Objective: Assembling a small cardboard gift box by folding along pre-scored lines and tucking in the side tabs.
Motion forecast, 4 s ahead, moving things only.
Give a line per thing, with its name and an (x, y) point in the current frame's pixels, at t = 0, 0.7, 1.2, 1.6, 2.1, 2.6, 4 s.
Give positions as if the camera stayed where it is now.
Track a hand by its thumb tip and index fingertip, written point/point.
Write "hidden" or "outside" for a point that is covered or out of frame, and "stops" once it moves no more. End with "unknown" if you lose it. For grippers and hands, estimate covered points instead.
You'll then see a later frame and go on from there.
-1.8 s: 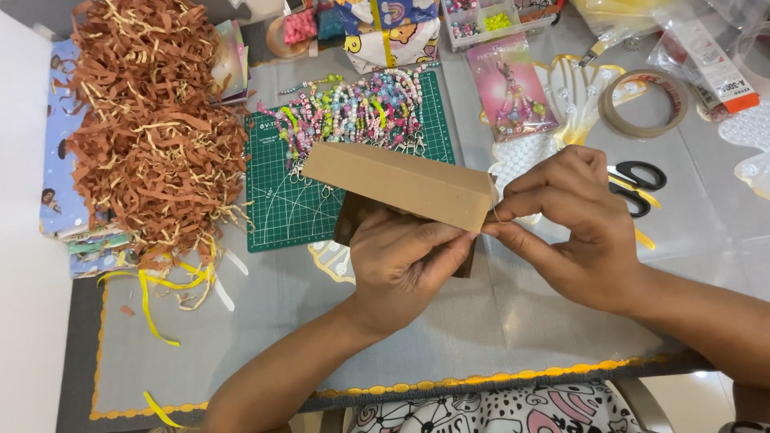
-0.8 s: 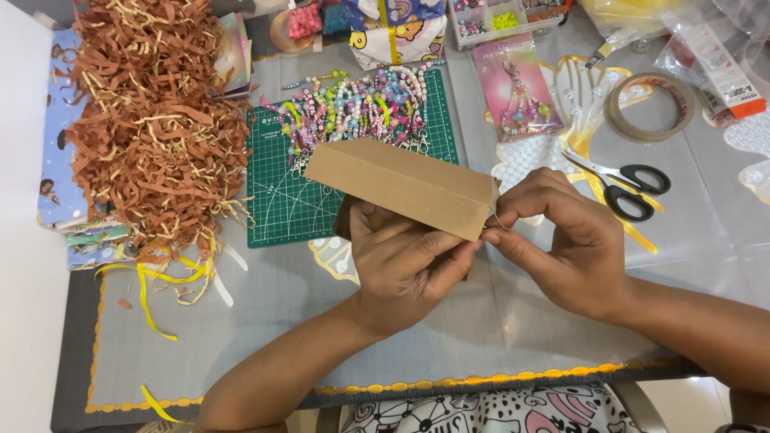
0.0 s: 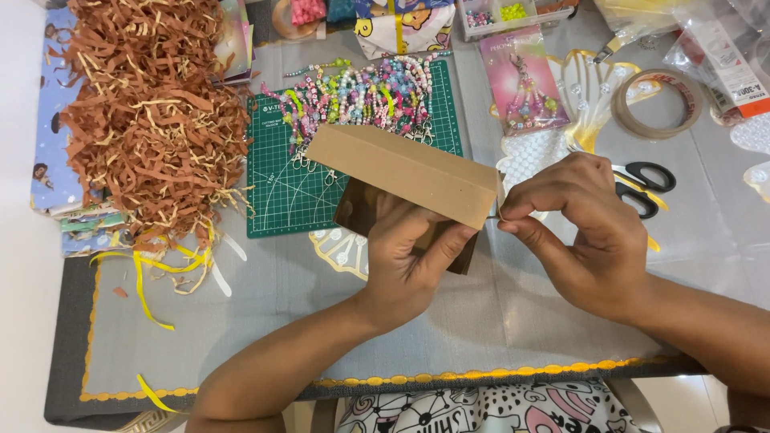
brown cardboard gift box: (407, 195) (417, 197) (416, 196) (420, 174) (452, 160) (501, 193) (529, 186)
left hand: (468, 227)/(470, 218) (475, 234)/(480, 230) (502, 258)/(487, 231) (489, 232)/(480, 235) (329, 152)/(359, 103) (458, 212)/(437, 147) (480, 264)/(470, 267)
right hand: (505, 218)/(513, 220) (490, 250)/(528, 203) (490, 233)/(513, 218) (500, 209)/(520, 213) (566, 120)/(591, 113) (532, 160)/(557, 124) (495, 295)/(514, 293)

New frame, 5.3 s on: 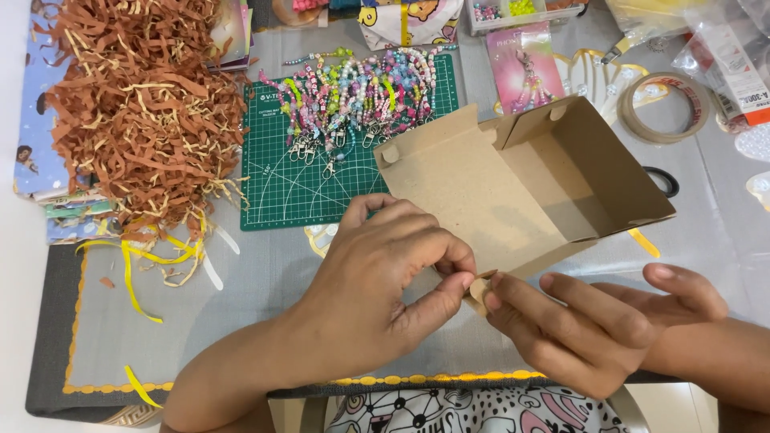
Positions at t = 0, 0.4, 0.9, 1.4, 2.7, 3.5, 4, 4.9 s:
brown cardboard gift box: (520, 190) (521, 186) (519, 178) (530, 177) (549, 155) (556, 155) (533, 166) (434, 181)
left hand: (467, 276)/(462, 280) (470, 272)/(467, 277) (463, 255)/(464, 258) (482, 274)/(474, 257) (445, 231)/(452, 213) (468, 240)/(454, 227) (402, 205)/(410, 206) (368, 118)/(345, 91)
right hand: (481, 310)/(534, 321) (484, 296)/(538, 321) (481, 264)/(481, 257) (502, 274)/(523, 270) (484, 212)/(492, 213) (500, 210)/(486, 219) (546, 186)/(548, 153) (493, 165)/(511, 125)

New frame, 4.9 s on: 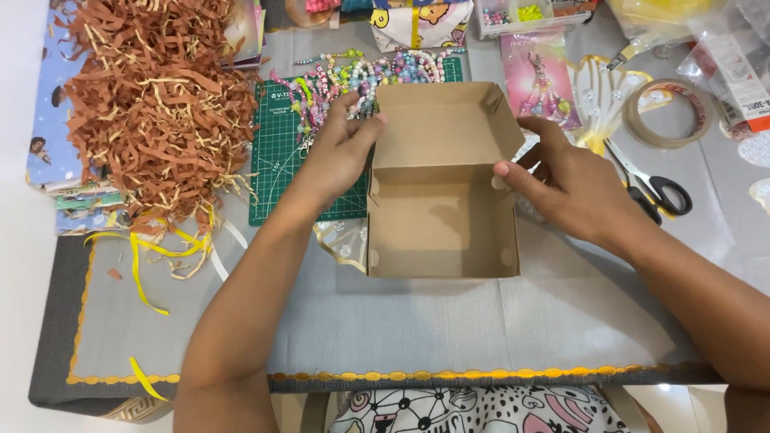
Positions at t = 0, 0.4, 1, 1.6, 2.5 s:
brown cardboard gift box: (443, 180) (445, 194) (447, 204) (479, 224) (475, 224)
left hand: (380, 117)/(357, 91) (376, 102)/(377, 111) (366, 111)/(369, 75) (430, 171)/(413, 140) (387, 151)/(413, 159)
right hand: (502, 165)/(520, 128) (501, 187)/(511, 168) (492, 231)/(520, 144) (596, 145)/(598, 124) (568, 154)/(601, 106)

